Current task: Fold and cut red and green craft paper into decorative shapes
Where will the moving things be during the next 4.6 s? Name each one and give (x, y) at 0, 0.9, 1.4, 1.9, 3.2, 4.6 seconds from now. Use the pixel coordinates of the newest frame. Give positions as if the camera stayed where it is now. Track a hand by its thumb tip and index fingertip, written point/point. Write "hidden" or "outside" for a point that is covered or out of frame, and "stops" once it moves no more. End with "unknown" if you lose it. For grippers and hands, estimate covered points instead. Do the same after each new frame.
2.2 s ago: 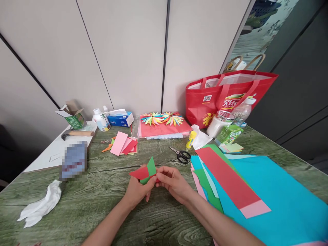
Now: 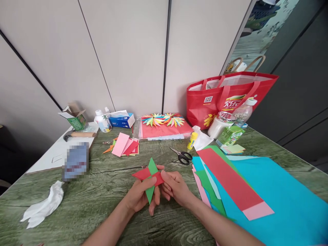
left hand: (155, 176)/(164, 167) (154, 173)/(157, 195) (163, 179)/(165, 171) (155, 171)/(161, 175) (157, 172)/(161, 171) (149, 165)/(155, 163)
right hand: (163, 172)/(169, 191) (158, 177)/(166, 196) (159, 174)/(169, 194) (155, 180)/(157, 193) (157, 176)/(158, 190) (163, 163)/(157, 177)

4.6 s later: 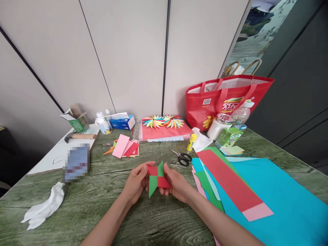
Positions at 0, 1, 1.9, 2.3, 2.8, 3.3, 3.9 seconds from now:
red and green origami star: (157, 177) (159, 181) (152, 177) (156, 178) (150, 171) (150, 179) (150, 181)
left hand: (150, 166)/(155, 164) (157, 174)/(158, 179) (155, 170)/(156, 174) (159, 174)/(161, 172) (155, 170)/(156, 174) (155, 178)/(154, 179) (156, 181)/(154, 186)
right hand: (163, 164)/(157, 178) (158, 172)/(159, 179) (155, 179)/(158, 184) (156, 179)/(163, 183) (162, 168)/(161, 177) (158, 190)/(165, 195) (158, 191)/(162, 199)

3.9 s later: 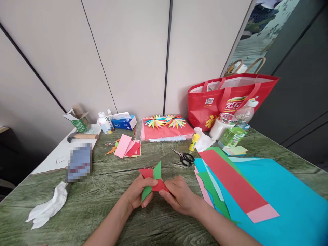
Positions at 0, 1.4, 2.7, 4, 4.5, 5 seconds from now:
red and green origami star: (153, 181) (152, 179) (158, 177) (156, 174) (159, 169) (168, 184)
left hand: (158, 181)/(156, 186) (160, 178)/(161, 168) (150, 162)/(157, 162) (149, 163)/(149, 162) (159, 179)/(166, 171) (161, 174)/(180, 185)
right hand: (160, 191)/(165, 199) (160, 178)/(162, 190) (163, 169)/(161, 172) (163, 171)/(164, 170) (164, 171)/(162, 164) (172, 162)/(157, 162)

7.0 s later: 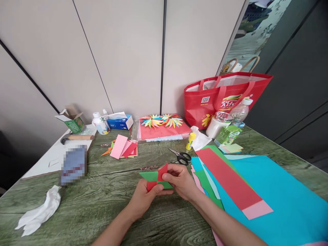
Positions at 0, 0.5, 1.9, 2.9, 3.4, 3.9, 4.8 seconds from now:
red and green origami star: (157, 180) (156, 181) (156, 175) (159, 168) (156, 168) (153, 165) (149, 167)
left hand: (164, 185)/(168, 177) (163, 182)/(165, 180) (156, 171)/(160, 178) (159, 175)/(159, 172) (151, 172)/(153, 169) (148, 167)/(146, 161) (140, 161)/(143, 161)
right hand: (162, 176)/(160, 175) (158, 175)/(162, 177) (163, 163)/(164, 171) (160, 168)/(162, 175) (156, 173)/(155, 177) (162, 169)/(158, 160) (158, 172)/(159, 180)

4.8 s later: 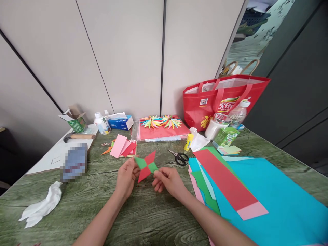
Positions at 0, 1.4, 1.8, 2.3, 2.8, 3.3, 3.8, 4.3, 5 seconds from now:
red and green origami star: (147, 166) (165, 129) stops
large turquoise paper sheet: (273, 200) (273, 200) (273, 200) (273, 200) (273, 200) (273, 200) (273, 200) (276, 202) outside
left hand: (138, 159)/(141, 159) (146, 167)/(147, 166) (146, 174)/(150, 171) (151, 177)/(157, 176) (159, 186)/(163, 185) (226, 236)/(222, 228) outside/(235, 240) (247, 242)/(242, 238) (157, 208)/(174, 207)
right hand: (155, 171)/(156, 178) (162, 153)/(163, 152) (184, 175)/(180, 174) (203, 206)/(203, 184) (222, 220)/(217, 190) (226, 221)/(220, 193) (231, 205)/(222, 190) (237, 212)/(210, 179) (234, 210)/(220, 195)

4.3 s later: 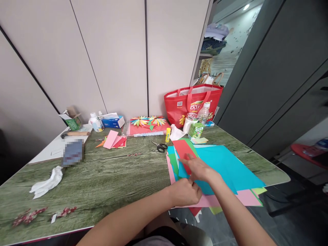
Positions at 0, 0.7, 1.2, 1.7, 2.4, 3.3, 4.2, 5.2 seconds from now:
large turquoise paper sheet: (219, 170) (197, 189) (144, 157) (142, 165) stops
folded pink paper: (111, 139) (111, 139) (111, 139) (111, 140) (120, 134) (147, 148) (144, 147) hidden
left hand: (196, 192)/(194, 191) (133, 163)/(143, 161) (108, 177)/(115, 174) (109, 149)/(108, 143) (117, 139)/(112, 131) (139, 157)/(139, 155) (129, 151)/(133, 148) unknown
right hand: (194, 178)/(179, 160) (192, 177)/(185, 169) (181, 202)/(174, 175) unknown

